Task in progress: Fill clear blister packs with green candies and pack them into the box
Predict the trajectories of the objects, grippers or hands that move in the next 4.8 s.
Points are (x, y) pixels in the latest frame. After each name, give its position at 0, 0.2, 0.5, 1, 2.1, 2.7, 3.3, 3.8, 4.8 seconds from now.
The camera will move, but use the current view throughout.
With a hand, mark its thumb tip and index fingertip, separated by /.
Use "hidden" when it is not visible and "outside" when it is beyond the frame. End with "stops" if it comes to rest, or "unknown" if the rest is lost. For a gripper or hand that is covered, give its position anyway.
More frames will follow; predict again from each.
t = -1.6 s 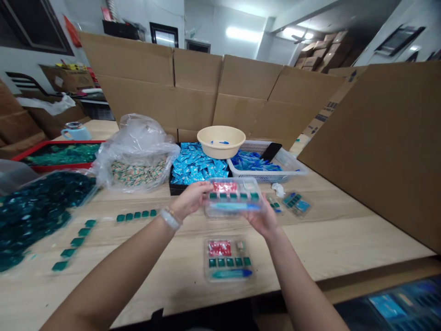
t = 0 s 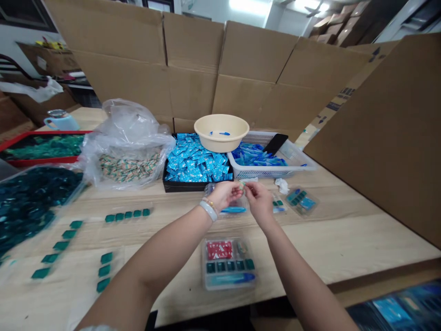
blister pack of five green candies: (105, 271) (105, 271) (105, 271) (105, 271) (105, 271) (105, 271) (105, 271) (79, 320) (226, 216)
left hand: (242, 185)/(242, 186) (241, 184)/(240, 184) (244, 184)/(245, 184) (248, 185)/(246, 187) (236, 193)/(239, 191) (236, 195)/(240, 193) (82, 221)/(123, 214) outside (204, 209)/(202, 201)
right hand: (246, 188)/(242, 187) (249, 188)/(244, 187) (247, 184)/(249, 185) (248, 183)/(249, 183) (248, 191)/(241, 188) (244, 189)/(242, 187) (157, 227)/(156, 211) (116, 328)/(112, 276) (246, 216)/(251, 203)

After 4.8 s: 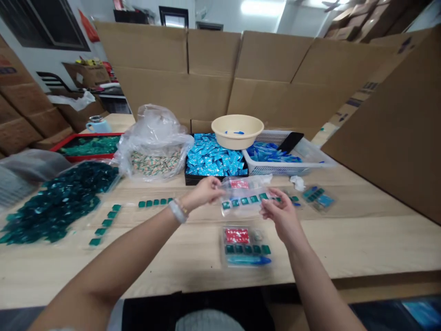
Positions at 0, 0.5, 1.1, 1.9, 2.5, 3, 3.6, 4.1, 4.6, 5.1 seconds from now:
clear kit tray with red packet: (243, 189) (243, 189) (255, 182) (245, 239) stops
clear kit tray with blue packet: hidden hidden hidden (242, 190) (242, 190) (242, 190) (242, 190) (248, 186) (249, 170) (212, 204)
blister pack of five green candies: (245, 200) (245, 192) (256, 183) (246, 241) stops
blister pack of five green candies: (156, 202) (156, 202) (156, 202) (156, 202) (163, 214) (209, 195) (245, 193) (249, 187) (250, 171) (211, 208)
left hand: (226, 193)/(223, 187) (237, 186)/(231, 182) (245, 174)/(237, 168) (210, 226)/(205, 211) (160, 233)/(162, 235) (188, 197)/(186, 195) (234, 188)/(230, 184) (240, 179)/(234, 174) (235, 167)/(236, 165) unknown
right hand: (263, 199)/(267, 190) (258, 186)/(258, 187) (273, 176)/(273, 173) (268, 226)/(269, 221) (172, 240)/(168, 218) (228, 198)/(224, 197) (259, 187)/(258, 187) (263, 178)/(262, 177) (263, 181)/(263, 180) (259, 232)/(261, 228)

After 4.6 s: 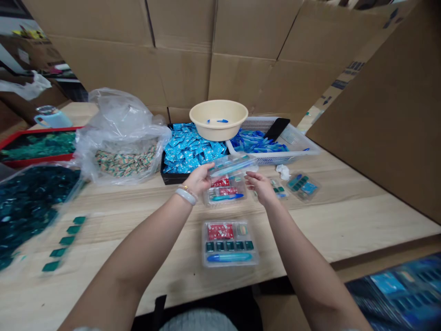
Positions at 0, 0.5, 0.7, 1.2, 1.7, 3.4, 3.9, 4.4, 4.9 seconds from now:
clear kit tray with red packet: (229, 243) (229, 243) (229, 243) (232, 242) (241, 221) (184, 232) (220, 241) (220, 241) (226, 233)
clear kit tray with blue packet: (232, 166) (190, 209) (171, 230) (171, 230) (171, 230) hidden hidden hidden hidden
blister pack of five green candies: (229, 246) (229, 246) (229, 246) (232, 247) (242, 223) (185, 235) (221, 245) (221, 245) (228, 234)
blister pack of five green candies: (232, 167) (190, 213) (172, 232) (172, 232) (172, 232) hidden hidden hidden hidden
right hand: (247, 177)/(247, 175) (243, 234)/(246, 227) (245, 232)/(246, 227) (255, 235)/(251, 226) (277, 212)/(260, 212) (205, 220)/(200, 217) (242, 181)/(242, 175) (240, 174)/(239, 171) (242, 216)/(234, 218)

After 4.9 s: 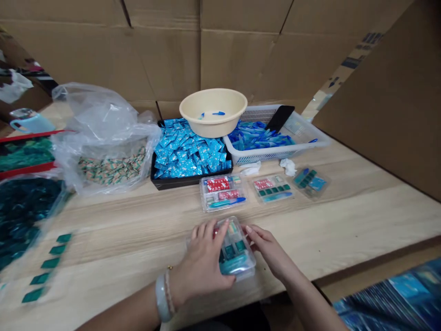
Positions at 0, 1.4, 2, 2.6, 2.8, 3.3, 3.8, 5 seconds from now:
clear kit tray with red packet: (227, 248) (221, 257) stops
blister pack of five green candies: (229, 250) (223, 263) stops
left hand: (232, 285)/(231, 226) (229, 204)/(228, 199) (227, 206)/(226, 201) (228, 206)/(227, 200) (227, 207)/(228, 199) (227, 207)/(225, 199) (162, 165)/(165, 162) (121, 164)/(124, 166)
right hand: (245, 229)/(236, 230) (240, 181)/(237, 186) (243, 185)/(238, 183) (243, 178)/(240, 178) (241, 181)/(235, 181) (241, 179)/(240, 181) (236, 182)/(238, 184) (140, 178)/(141, 183)

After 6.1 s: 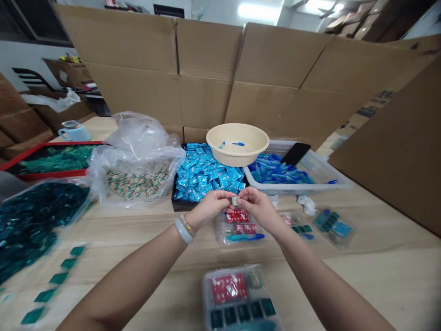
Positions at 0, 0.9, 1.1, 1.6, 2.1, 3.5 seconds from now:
blister pack of five green candies: (58, 279) (58, 279) (58, 279) (58, 279) (58, 279) (241, 227)
small green-and-white wrapped piece: (234, 200) (258, 212) (256, 213) hidden hidden hidden
left hand: (237, 204)/(240, 200) (249, 213)/(256, 207) (249, 214)/(256, 207) (219, 179)/(217, 170) outside/(18, 195) (226, 218)/(223, 215)
right hand: (235, 199)/(240, 200) (262, 212)/(262, 214) (261, 212)/(259, 214) (255, 185)/(255, 190) (73, 199)/(83, 184) (260, 219)/(260, 220)

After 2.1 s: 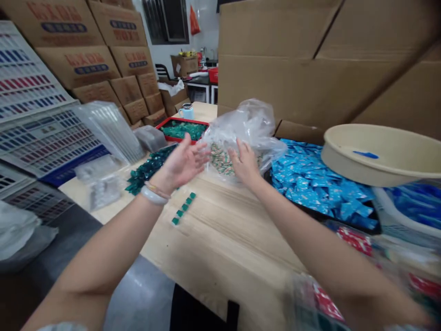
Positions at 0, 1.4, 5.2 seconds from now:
blister pack of five green candies: (184, 208) (362, 253) hidden
left hand: (193, 129)/(218, 145) (343, 231)/(337, 226) (117, 200)/(124, 202)
right hand: (222, 157)/(223, 148) (412, 261)/(402, 262) unknown

